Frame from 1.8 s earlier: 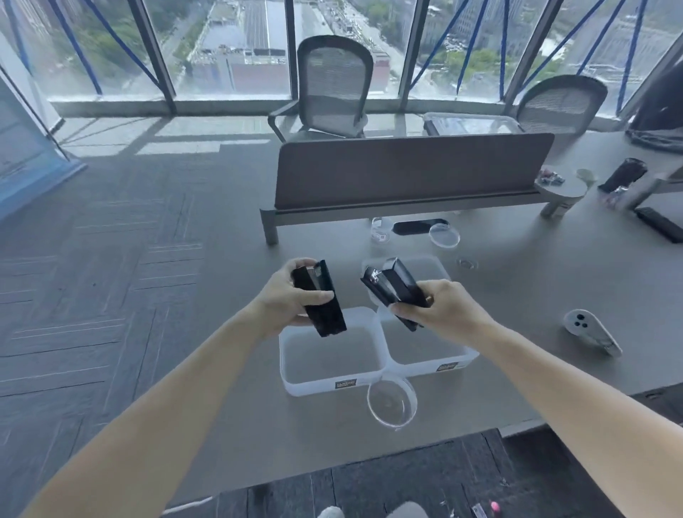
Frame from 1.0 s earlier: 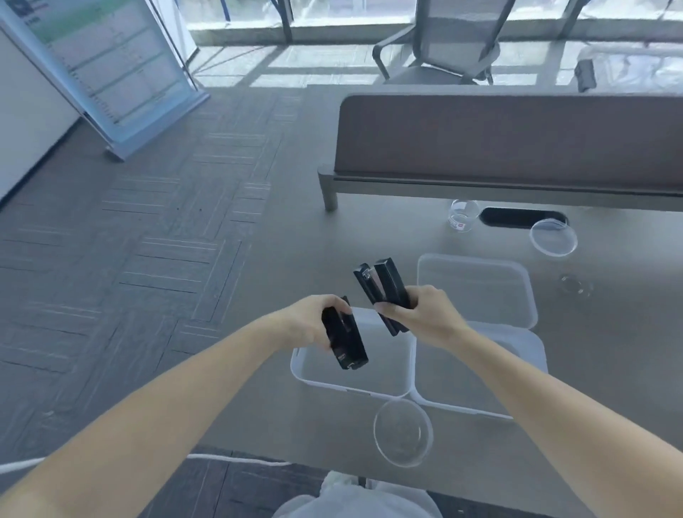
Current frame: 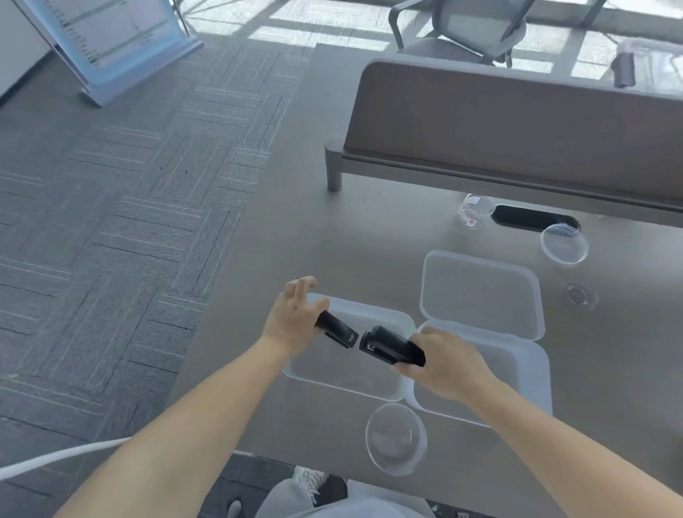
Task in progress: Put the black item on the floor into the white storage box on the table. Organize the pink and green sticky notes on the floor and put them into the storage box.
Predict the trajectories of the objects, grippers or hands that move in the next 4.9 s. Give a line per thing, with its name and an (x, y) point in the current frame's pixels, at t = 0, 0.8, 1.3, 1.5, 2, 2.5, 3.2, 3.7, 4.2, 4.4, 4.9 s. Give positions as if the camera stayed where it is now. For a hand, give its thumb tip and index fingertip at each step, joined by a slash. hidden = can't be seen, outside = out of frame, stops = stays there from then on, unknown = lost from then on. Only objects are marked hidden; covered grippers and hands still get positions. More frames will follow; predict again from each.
black stapler: (335, 329) (345, 315) (336, 314) (336, 314) (336, 314) (336, 314) (336, 314) (336, 314) hidden hidden hidden
black stapler: (393, 347) (385, 351) (347, 343) (326, 333) (326, 325) (324, 325) (329, 343) (329, 343) hidden hidden hidden
left hand: (314, 339)/(315, 318) (337, 322)/(325, 299) (303, 327)/(296, 305) (303, 329)/(302, 314) (304, 331)/(304, 313) (305, 329)/(302, 314) (379, 319)/(382, 317) outside outside outside outside
right hand: (395, 361)/(419, 362) (388, 360)/(404, 354) (356, 350)/(368, 340) (346, 344)/(350, 335) (331, 337)/(362, 324) (334, 340)/(360, 326) (465, 367)/(472, 360) outside outside outside outside

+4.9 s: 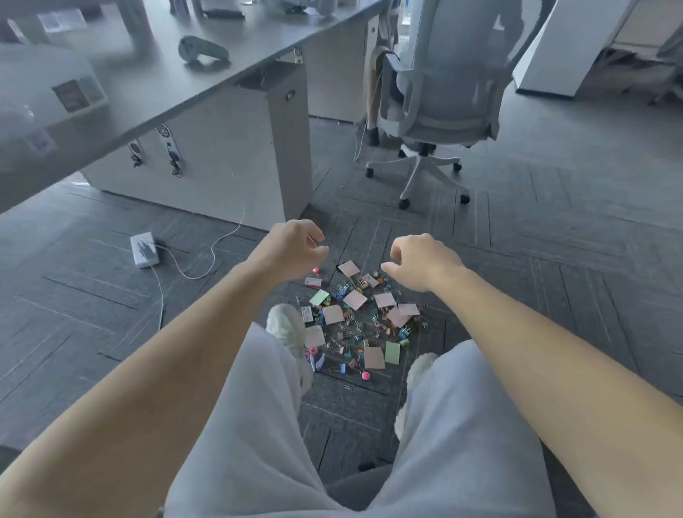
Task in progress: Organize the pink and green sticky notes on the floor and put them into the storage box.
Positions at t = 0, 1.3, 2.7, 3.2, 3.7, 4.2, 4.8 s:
pink sticky note: (314, 336) (317, 344) (325, 272) (319, 288) (313, 315) (321, 304) (331, 313)
pink sticky note: (374, 358) (374, 361) (329, 266) (320, 284) (313, 315) (321, 303) hidden
left hand: (325, 246)/(324, 239) (316, 332)/(311, 333) (330, 271)/(332, 267) (316, 288)/(323, 274) (317, 304)/(315, 302) (325, 288)/(328, 297) (333, 307)/(334, 305)
right hand: (386, 263)/(395, 261) (375, 347)/(368, 348) (337, 256)/(340, 258) (340, 270)/(344, 275) (336, 308)/(341, 308) (339, 300)/(343, 300) (357, 293)/(363, 293)

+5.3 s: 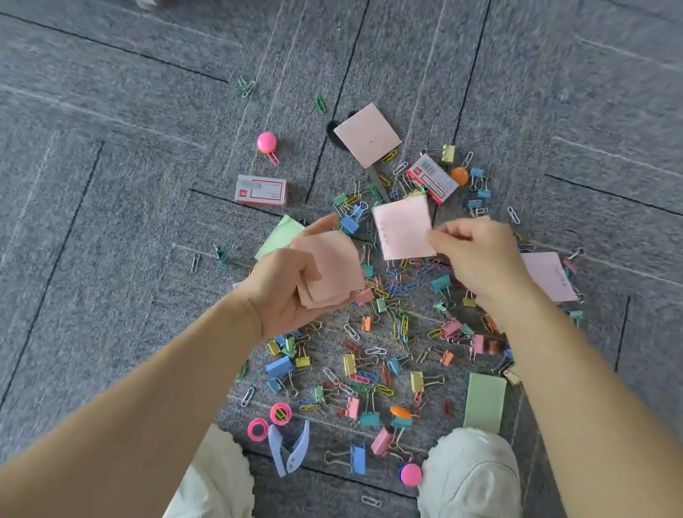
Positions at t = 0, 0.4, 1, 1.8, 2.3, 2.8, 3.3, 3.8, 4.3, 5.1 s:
pink sticky note: (326, 274) (376, 277) (396, 272) (396, 282) (396, 281) (405, 297) (420, 292) (433, 314) (408, 305) (422, 286)
pink sticky note: (404, 228) (409, 251) (391, 266) (380, 273) hidden hidden hidden hidden hidden hidden
pink sticky note: (476, 245) (476, 245) (472, 243) (425, 265) (397, 274) (400, 294) (415, 288) hidden hidden hidden
pink sticky note: (549, 277) (549, 277) (549, 277) (549, 277) (549, 277) (538, 280) (502, 323) (434, 319) (409, 304) hidden
pink sticky note: (506, 302) (506, 302) (506, 302) (506, 302) (506, 302) (506, 302) (506, 302) (505, 303) (505, 303) (429, 286)
left hand: (323, 280)/(347, 222) (374, 264)/(400, 219) (399, 235)/(416, 226) (395, 218)/(430, 240) (406, 225)/(414, 230) (424, 245)/(422, 257) (425, 226)/(444, 256) (434, 243)/(472, 290) (420, 252)/(436, 277) (429, 312)/(437, 258)
right hand: (428, 232)/(429, 239) (432, 274)/(449, 292) (495, 248)/(498, 254) (453, 273)/(455, 285) (416, 288)/(415, 324) (546, 287)/(563, 293) (525, 308)/(514, 294) (474, 270)/(476, 268) (513, 292)/(526, 293) (425, 286)/(431, 296)

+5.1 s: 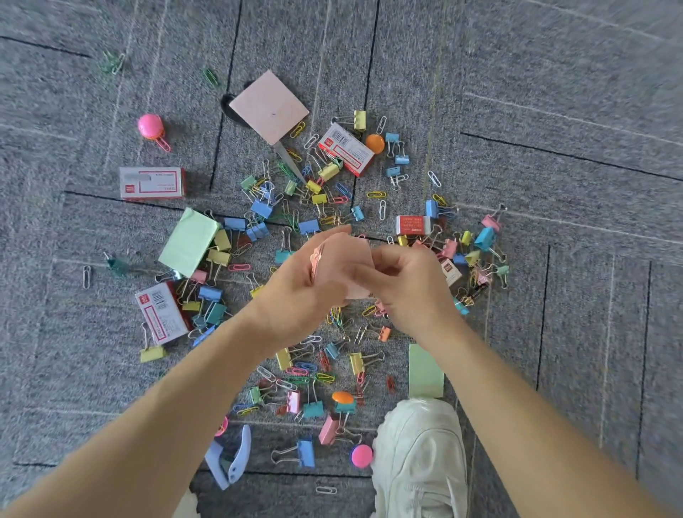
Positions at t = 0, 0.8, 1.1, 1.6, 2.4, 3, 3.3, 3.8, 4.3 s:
pink sticky note: (339, 266) (288, 248) (226, 247) (166, 243) (151, 247) (102, 277) (111, 280) (185, 300) (206, 273)
pink sticky note: (269, 107) (269, 107) (260, 104) (255, 102) (150, 241) (98, 274) (102, 278) hidden hidden
green sticky note: (189, 242) (189, 242) (189, 242) (189, 242) (189, 242) (184, 246) (171, 243) (173, 262) (201, 282)
left hand: (346, 293)/(354, 234) (307, 265)/(315, 221) (265, 268)/(251, 221) (206, 244)/(185, 212) (191, 233)/(182, 208) (107, 287)/(114, 233) (116, 245)/(114, 223) (200, 281)/(195, 231) (202, 280)/(205, 269)
right hand: (342, 265)/(350, 275) (349, 224)/(346, 224) (267, 123)/(287, 104) (252, 130)/(303, 77) (199, 302)/(175, 274) (189, 226)/(211, 208) (189, 228)/(206, 239) (207, 257)/(219, 255) (288, 253)/(293, 260)

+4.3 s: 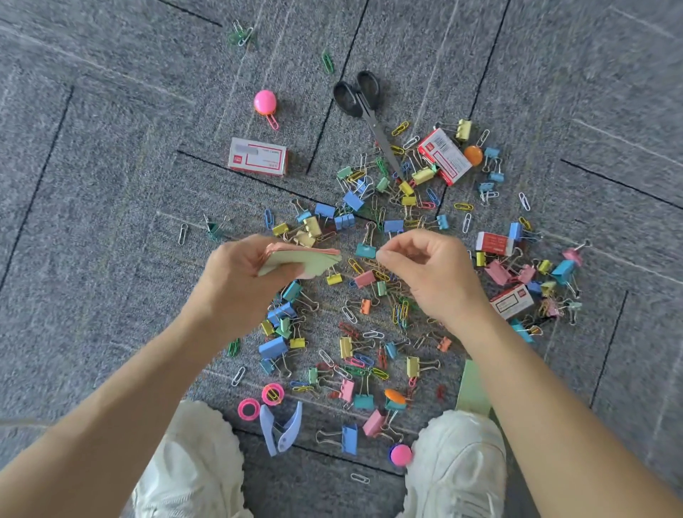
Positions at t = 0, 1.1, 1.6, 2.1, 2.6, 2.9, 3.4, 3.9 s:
pink sticky note: (303, 254) (419, 316) (414, 312) (447, 303) (439, 299) (425, 300) (397, 212) hidden
green sticky note: (301, 263) (431, 299) (430, 289) hidden hidden hidden hidden hidden
green sticky note: (473, 389) (481, 390) (496, 340) (461, 279) (444, 263) (427, 266) (418, 69) hidden
left hand: (296, 261)/(305, 251) (422, 307)/(424, 290) (422, 296)/(420, 274) (440, 323)/(460, 273) (433, 277)/(447, 273) (416, 284)/(425, 292) (379, 156)/(380, 169) unknown
right hand: (378, 250)/(381, 257) (486, 359)/(484, 358) (510, 332)/(520, 333) (479, 274)/(484, 273) (464, 263)/(479, 268) (449, 263)/(452, 235) (460, 110)/(469, 94) unknown

